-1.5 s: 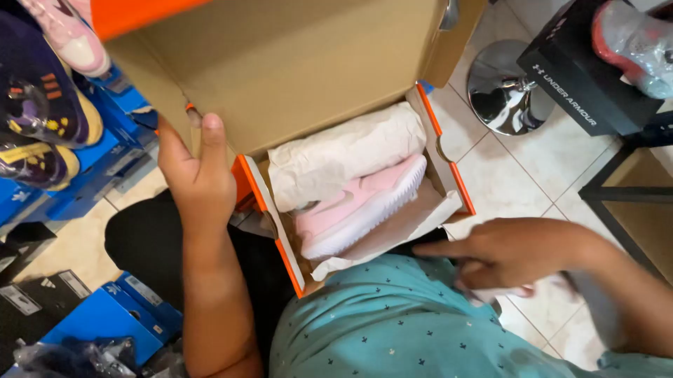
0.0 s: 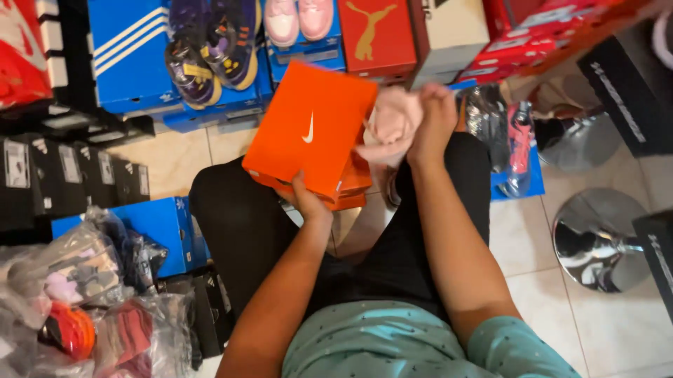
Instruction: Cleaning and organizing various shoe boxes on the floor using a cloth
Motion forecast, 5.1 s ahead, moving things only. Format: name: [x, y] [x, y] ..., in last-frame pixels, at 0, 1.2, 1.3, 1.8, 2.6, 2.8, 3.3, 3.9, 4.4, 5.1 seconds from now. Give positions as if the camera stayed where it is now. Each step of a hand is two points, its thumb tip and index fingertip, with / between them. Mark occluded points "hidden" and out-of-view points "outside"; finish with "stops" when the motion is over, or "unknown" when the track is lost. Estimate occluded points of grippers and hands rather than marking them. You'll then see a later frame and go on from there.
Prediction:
pink cloth: [391, 126] [381, 143] [402, 105] [405, 113] [385, 123] [383, 123] [381, 124] [412, 109] [420, 109] [411, 112]
red Puma shoe box: [376, 37] [376, 37] [376, 37] [370, 33] [369, 32] [369, 35] [372, 36] [373, 27] [373, 29] [381, 18]
left hand: [295, 163]/[273, 175] [360, 188]/[357, 208] [368, 170]/[374, 171] [368, 43]/[335, 46] [353, 29]/[351, 47] [349, 27]/[351, 45] [351, 33]/[355, 58] [397, 57]/[385, 58] [397, 51]/[395, 81] [411, 43]/[399, 76]
right hand: [427, 95]/[428, 93] [381, 105]/[393, 84] [423, 78]/[435, 48] [446, 83]/[437, 77] [409, 98]/[400, 90] [408, 100]/[399, 91] [404, 99]/[396, 90] [457, 96]/[451, 92] stops

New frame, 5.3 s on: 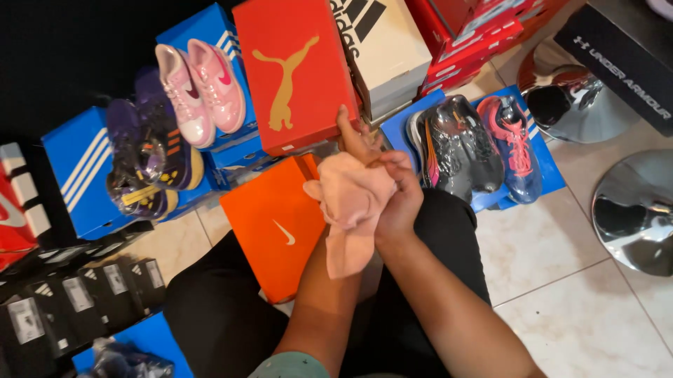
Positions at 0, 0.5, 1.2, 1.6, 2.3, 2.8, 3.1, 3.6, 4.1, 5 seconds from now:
pink cloth: [352, 208] [536, 330] [466, 240] [433, 265] [295, 311] [383, 261] [407, 281] [624, 260] [439, 299] outside
red Puma shoe box: [294, 71] [340, 143] [382, 297] [375, 284] [436, 268] [420, 295] [410, 291] [415, 289] [371, 236] [377, 304]
left hand: [403, 148]/[336, 112] [301, 268]/[318, 242] [338, 367]/[347, 332] [327, 366]/[338, 334] [337, 346]/[347, 321] [357, 357]/[354, 313] [333, 354]/[347, 315] [334, 363]/[347, 331] [363, 345]/[364, 310] outside
right hand: [397, 170]/[390, 160] outside/[653, 362] [428, 292]/[425, 262] [437, 322]/[439, 318] [298, 371]/[267, 345] [304, 228]/[331, 226] [337, 252]/[353, 239] outside/[672, 256] [406, 320]/[408, 320] [367, 324]/[347, 275]

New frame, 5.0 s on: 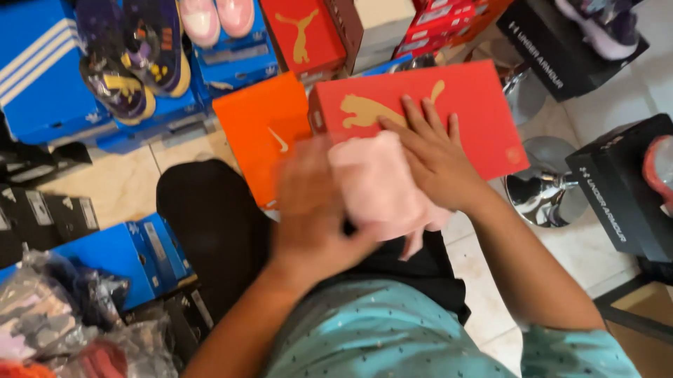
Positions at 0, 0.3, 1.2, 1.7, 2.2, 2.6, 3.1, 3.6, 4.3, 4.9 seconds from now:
pink cloth: [381, 187] [403, 201] [319, 254] [348, 216] [377, 231] [255, 103] [287, 152] [313, 153] [386, 18] [405, 62]
red Puma shoe box: [419, 131] [408, 133] [413, 149] [419, 127] [440, 133] [420, 146] [433, 158] [415, 151] [389, 153] [400, 164]
left hand: [380, 215]/[351, 172] [383, 199]/[382, 185] [341, 239]/[333, 225] [335, 180]/[359, 167] [351, 195]/[362, 167] [300, 136]/[285, 85] [306, 159]/[277, 69] [290, 133]/[267, 93] [276, 128]/[263, 89] [287, 142]/[274, 104]
right hand: [401, 160]/[386, 125] [439, 121]/[449, 76] [450, 133]/[477, 92] [515, 99]/[505, 81] [506, 126]/[475, 124] [505, 196]/[489, 172] [315, 185]/[288, 163] [384, 149]/[373, 145] [380, 60]/[397, 43] [394, 114]/[376, 93]

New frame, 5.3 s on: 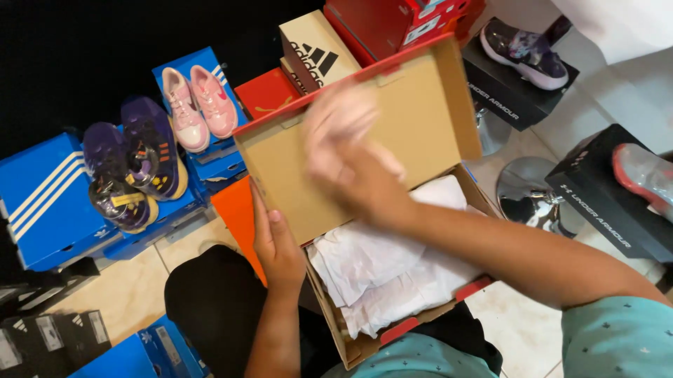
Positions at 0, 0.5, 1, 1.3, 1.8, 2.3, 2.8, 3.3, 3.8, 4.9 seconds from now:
pink cloth: [342, 131] [601, 326] [504, 284] [490, 268] [431, 227] [333, 178] [329, 170] [312, 143] [301, 138] [306, 128]
red Puma shoe box: [373, 205] [422, 231] [401, 229] [394, 214] [363, 182] [277, 195] [261, 200] [279, 211] [278, 207] [289, 217]
red Puma shoe box: [266, 93] [266, 93] [266, 93] [266, 93] [266, 93] [266, 93] [266, 93] [212, 8] [227, 36] [170, 22]
left hand: [273, 213]/[254, 183] [327, 278]/[303, 226] [316, 263]/[297, 232] [306, 263]/[290, 231] [312, 250]/[283, 243] [331, 255]/[327, 256] [237, 174]/[203, 157] [261, 169]/[223, 150] [259, 166]/[223, 149] [265, 184]/[232, 164]
right hand: [337, 175]/[339, 148] [591, 270]/[562, 289] [492, 225]/[470, 232] [481, 231]/[471, 242] [426, 167]/[432, 158] [300, 153]/[302, 159] [328, 145]/[329, 151] [324, 117]/[308, 132] [309, 113]/[292, 127] [305, 83]/[304, 111]

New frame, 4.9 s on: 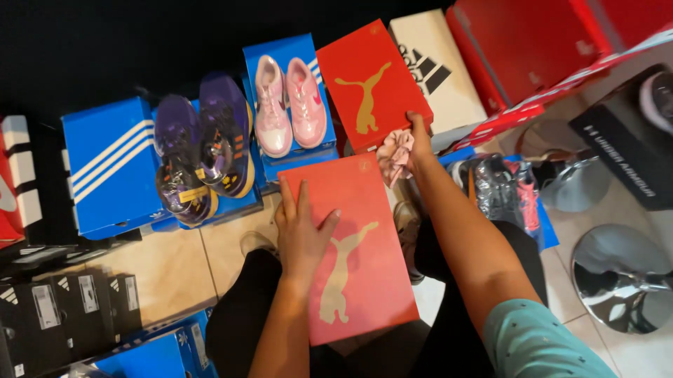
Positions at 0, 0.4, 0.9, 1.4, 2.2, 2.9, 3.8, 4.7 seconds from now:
pink cloth: [395, 154] [492, 184] [528, 277] [468, 242] [296, 221] [356, 236] [440, 212] [441, 253]
red Puma shoe box: [347, 247] [344, 235] [353, 304] stops
red Puma shoe box: [373, 86] [462, 97] [418, 280] [339, 290] [344, 254] [338, 249] [370, 247] [350, 227]
left hand: [338, 214]/[305, 182] [329, 206]/[301, 179] [243, 279]/[265, 228] [255, 306]/[235, 310] [268, 228]/[260, 186] [259, 232]/[256, 187] [264, 221]/[254, 184] [262, 221]/[254, 189]
right hand: [410, 102]/[399, 135] [529, 103]/[511, 143] [517, 211]/[492, 210] [474, 204]/[465, 176] [315, 243]/[298, 218] [368, 266]/[335, 226] [469, 223]/[456, 205] [400, 299]/[394, 292]

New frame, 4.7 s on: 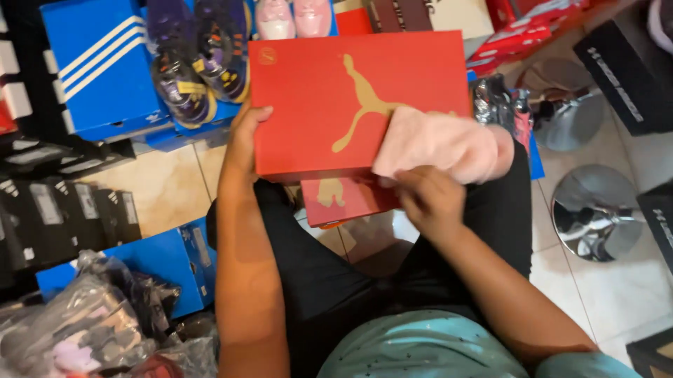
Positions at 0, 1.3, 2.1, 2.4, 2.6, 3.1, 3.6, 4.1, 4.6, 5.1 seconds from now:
pink cloth: [442, 145] [496, 255] [347, 211] [368, 217] [341, 184] [438, 181] [604, 142] [466, 203] [412, 279] [473, 271]
red Puma shoe box: [361, 105] [359, 123] [382, 181] [376, 180] [378, 190] [364, 185] [372, 182] [353, 137] [387, 133] [355, 137]
left hand: [274, 113]/[266, 86] [243, 175]/[228, 125] [285, 257]/[268, 202] [282, 261]/[267, 214] [280, 268]/[272, 218] [275, 255]/[264, 266] [237, 210]/[226, 191] [249, 126]/[255, 124] [255, 114]/[253, 74] [318, 144]/[293, 101]
right hand: [399, 191]/[395, 183] [520, 244]/[512, 235] [321, 263]/[290, 218] [365, 263]/[343, 258] [313, 231]/[314, 212] [442, 222]/[434, 217] outside/[643, 124] [451, 139]/[434, 148] [430, 224]/[447, 194] [453, 232]/[429, 225]

